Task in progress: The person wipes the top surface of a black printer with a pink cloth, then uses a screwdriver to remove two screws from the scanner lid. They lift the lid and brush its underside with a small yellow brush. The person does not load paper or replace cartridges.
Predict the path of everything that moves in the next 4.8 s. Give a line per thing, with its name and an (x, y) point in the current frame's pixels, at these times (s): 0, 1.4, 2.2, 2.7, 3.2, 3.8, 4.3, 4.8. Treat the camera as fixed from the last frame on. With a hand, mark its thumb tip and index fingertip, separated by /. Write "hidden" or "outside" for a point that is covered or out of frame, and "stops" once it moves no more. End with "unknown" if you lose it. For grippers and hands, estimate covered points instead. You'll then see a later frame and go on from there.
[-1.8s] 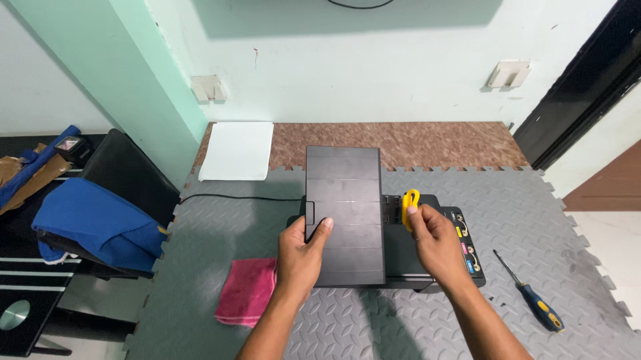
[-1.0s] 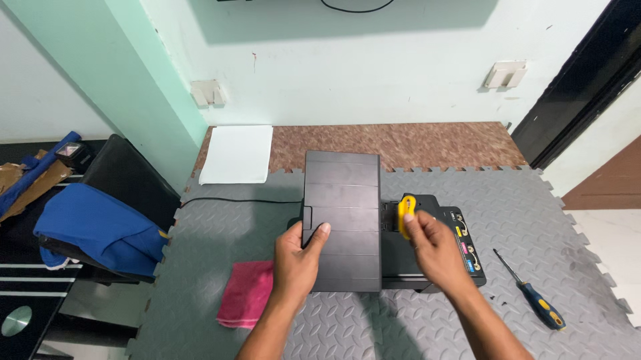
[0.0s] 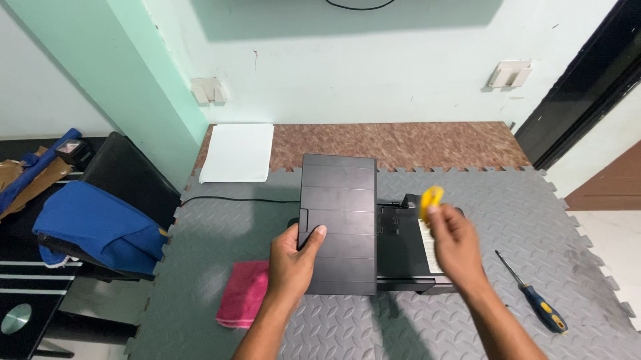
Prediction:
black plastic printer lid: (338, 224) (343, 223) (338, 224) (343, 229) (326, 223) (324, 235) (338, 246) (326, 234)
small yellow brush: (430, 205) (431, 221) (408, 233) (388, 240) (388, 241) (377, 237) (385, 224) (385, 233)
left hand: (323, 229)/(325, 240) (328, 229)/(328, 236) (324, 228)/(325, 237) (329, 234)/(327, 244) (307, 225)/(314, 232) (304, 234)/(315, 237) (319, 245)/(327, 242) (307, 237)/(316, 240)
right hand: (432, 209)/(427, 227) (432, 221)/(427, 238) (413, 235)/(406, 253) (390, 242)/(392, 261) (392, 244)/(391, 262) (379, 236)/(381, 262) (390, 224)/(384, 243) (390, 234)/(394, 257)

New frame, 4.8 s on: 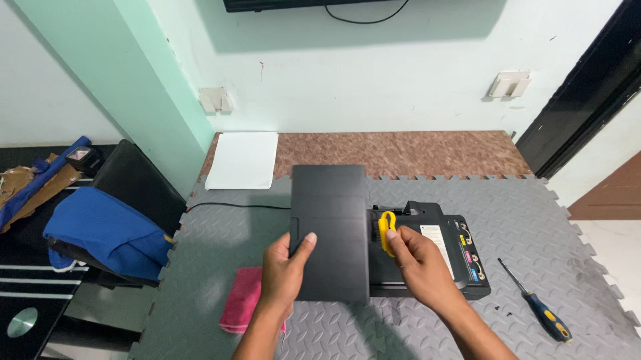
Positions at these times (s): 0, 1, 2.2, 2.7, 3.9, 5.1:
small yellow brush: (387, 233) (381, 237) (382, 234) (392, 234) (386, 237) (378, 247)
right hand: (391, 234)/(396, 256) (383, 239)/(392, 262) (386, 240)/(395, 259) (396, 238)/(400, 259) (390, 239)/(393, 261) (381, 247)/(387, 268)

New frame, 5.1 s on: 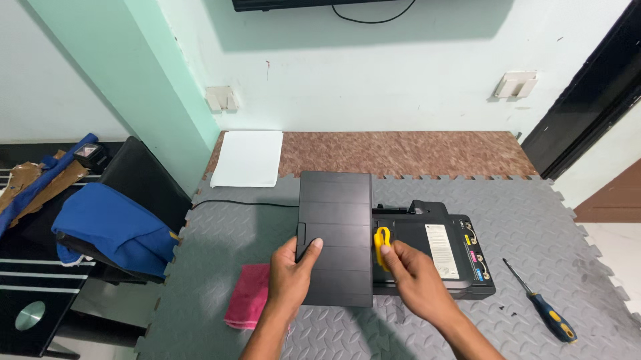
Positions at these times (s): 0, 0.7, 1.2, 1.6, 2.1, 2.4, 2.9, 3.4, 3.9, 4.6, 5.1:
black plastic printer lid: (335, 238) (326, 231) (324, 227) (340, 232) (331, 229) (331, 234) (342, 242) (341, 236) (333, 235) (331, 237) (325, 240)
small yellow brush: (382, 247) (398, 245) (380, 247) (388, 232) (404, 232) (406, 231) (388, 223) (390, 227) (407, 224) (421, 216) (417, 215)
left hand: (320, 239)/(325, 245) (306, 234)/(315, 241) (308, 231)/(312, 245) (325, 236)/(329, 243) (312, 234)/(321, 239) (312, 234)/(324, 239) (324, 240)/(332, 244) (323, 237)/(330, 239) (321, 236)/(327, 236) (314, 235)/(324, 240) (303, 238)/(317, 236)
right hand: (384, 247)/(390, 268) (402, 248)/(407, 269) (386, 250)/(389, 268) (392, 234)/(399, 254) (414, 232)/(414, 255) (415, 230)/(411, 253) (391, 222)/(390, 246) (394, 229)/(400, 251) (412, 226)/(406, 243) (429, 218)/(424, 239) (416, 226)/(427, 243)

